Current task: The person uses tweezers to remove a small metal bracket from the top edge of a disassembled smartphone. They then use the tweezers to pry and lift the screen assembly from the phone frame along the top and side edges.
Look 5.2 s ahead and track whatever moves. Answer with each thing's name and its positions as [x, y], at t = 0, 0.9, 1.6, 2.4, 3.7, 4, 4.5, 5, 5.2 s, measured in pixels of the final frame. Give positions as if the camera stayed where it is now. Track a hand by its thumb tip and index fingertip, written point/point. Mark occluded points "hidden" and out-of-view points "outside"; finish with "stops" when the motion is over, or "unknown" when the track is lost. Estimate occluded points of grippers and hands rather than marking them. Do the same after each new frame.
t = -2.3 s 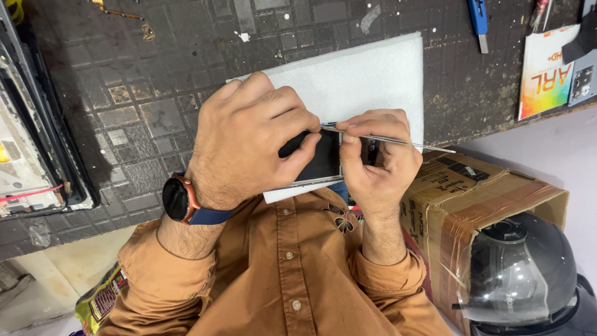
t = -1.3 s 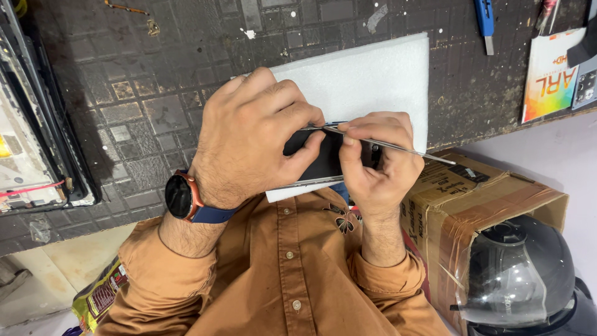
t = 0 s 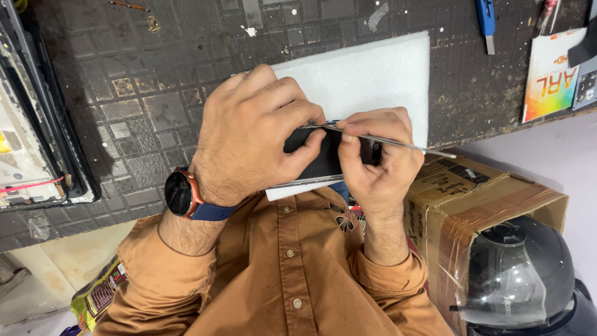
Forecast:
metal tweezers: [387, 141] [390, 138] [386, 146] [392, 141] [386, 145] [382, 152] [388, 143] [383, 145] [402, 140]

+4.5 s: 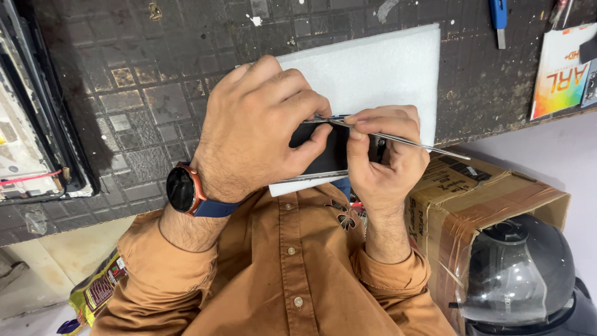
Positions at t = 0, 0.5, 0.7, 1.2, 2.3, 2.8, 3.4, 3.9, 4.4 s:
metal tweezers: [398, 139] [393, 141] [413, 137] [419, 136] [399, 136] [393, 144] [406, 132] [403, 134] [400, 138]
right hand: [354, 122]/[361, 125] [349, 124]/[357, 123] [363, 120]/[373, 121] [370, 123]/[386, 122] [351, 121]/[358, 123] [347, 125]/[357, 126] [355, 119]/[367, 117] [353, 120]/[362, 121] [351, 120]/[358, 123]

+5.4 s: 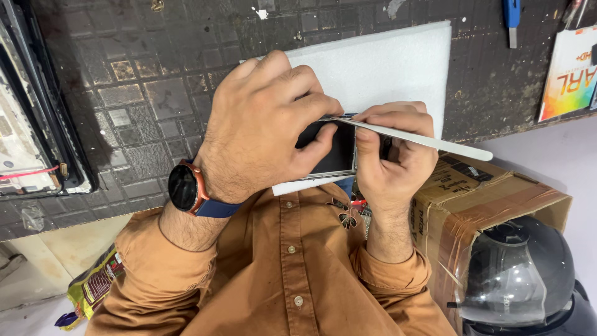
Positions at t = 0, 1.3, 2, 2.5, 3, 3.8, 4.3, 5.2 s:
right hand: [357, 121]/[377, 123] [351, 119]/[364, 120] [358, 115]/[372, 119] [350, 114]/[366, 119] [352, 112]/[366, 118] [347, 114]/[364, 118] stops

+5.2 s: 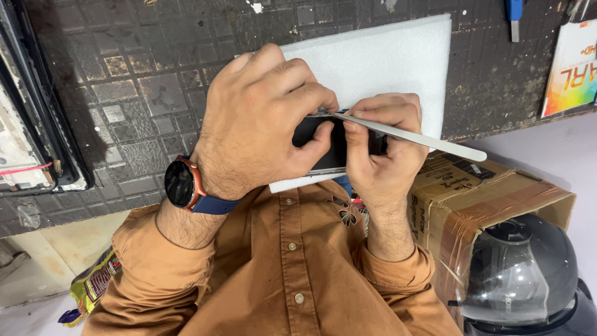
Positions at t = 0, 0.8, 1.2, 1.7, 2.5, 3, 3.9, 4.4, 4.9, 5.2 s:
disassembled smartphone frame: [332, 145] [332, 145] [332, 145] [333, 144] [332, 143] [329, 142] [315, 161] [313, 150] [305, 113] [320, 111]
metal tweezers: [408, 135] [407, 137] [404, 135] [406, 129] [432, 130] [449, 137] [464, 138] [469, 139] [460, 141] [449, 145]
left hand: [327, 126]/[323, 109] [328, 126]/[324, 108] [328, 126]/[324, 108] [326, 127]/[324, 107] [328, 127]/[324, 106] [324, 123]/[322, 104] [287, 193]/[263, 128] [274, 142]/[268, 100] [364, 55]/[347, 32] [391, 68]/[385, 47]
right hand: [346, 112]/[362, 115] [344, 112]/[360, 115] [342, 112]/[359, 114] [343, 110]/[355, 114] [362, 112]/[381, 114] [398, 122]/[411, 114] [454, 131]/[434, 121] [459, 129]/[438, 124] [435, 127]/[438, 113] [418, 124]/[431, 111]

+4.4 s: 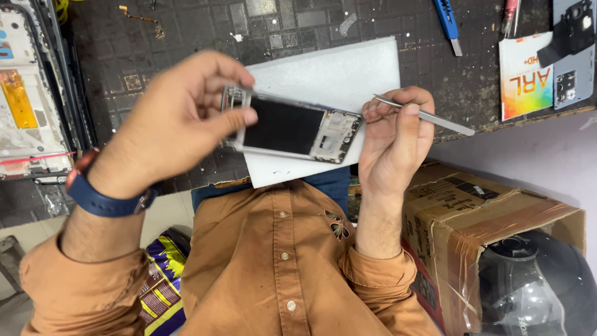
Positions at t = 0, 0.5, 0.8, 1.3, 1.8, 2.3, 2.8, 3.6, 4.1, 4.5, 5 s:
disassembled smartphone frame: [289, 127] [285, 104] [301, 106] [307, 116] [303, 102] [310, 110] [313, 105] stops
metal tweezers: [424, 115] [419, 119] [410, 123] [408, 122] [407, 122] [408, 107] [391, 143] [389, 139] [387, 153] [390, 145] [391, 147]
left hand: [256, 119]/[250, 86] [325, 50]/[314, 38] [352, 64]/[348, 50] [345, 66]/[349, 51] [328, 152]/[278, 79] [307, 157]/[286, 87] [312, 155]/[295, 89] [314, 155]/[297, 93] stops
right hand: [412, 105]/[398, 106] [396, 109]/[398, 98] [381, 108]/[391, 97] [378, 106]/[386, 100] [381, 107]/[384, 103] [378, 98]/[385, 91] [351, 137]/[358, 132] [353, 133]/[359, 129] [345, 138]/[353, 132] [350, 134]/[359, 130] [351, 138]/[360, 134]

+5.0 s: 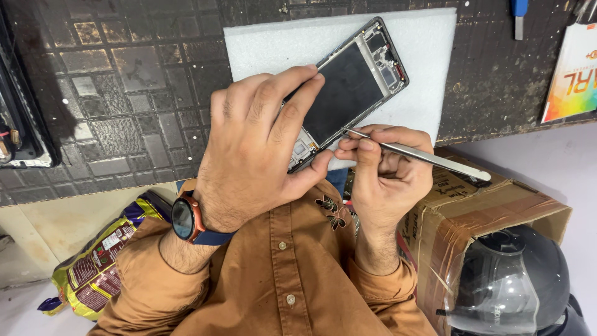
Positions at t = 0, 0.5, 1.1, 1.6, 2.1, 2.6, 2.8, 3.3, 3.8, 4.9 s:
metal tweezers: [418, 154] [415, 165] [417, 162] [415, 165] [420, 161] [416, 165] [413, 167] [419, 159] stops

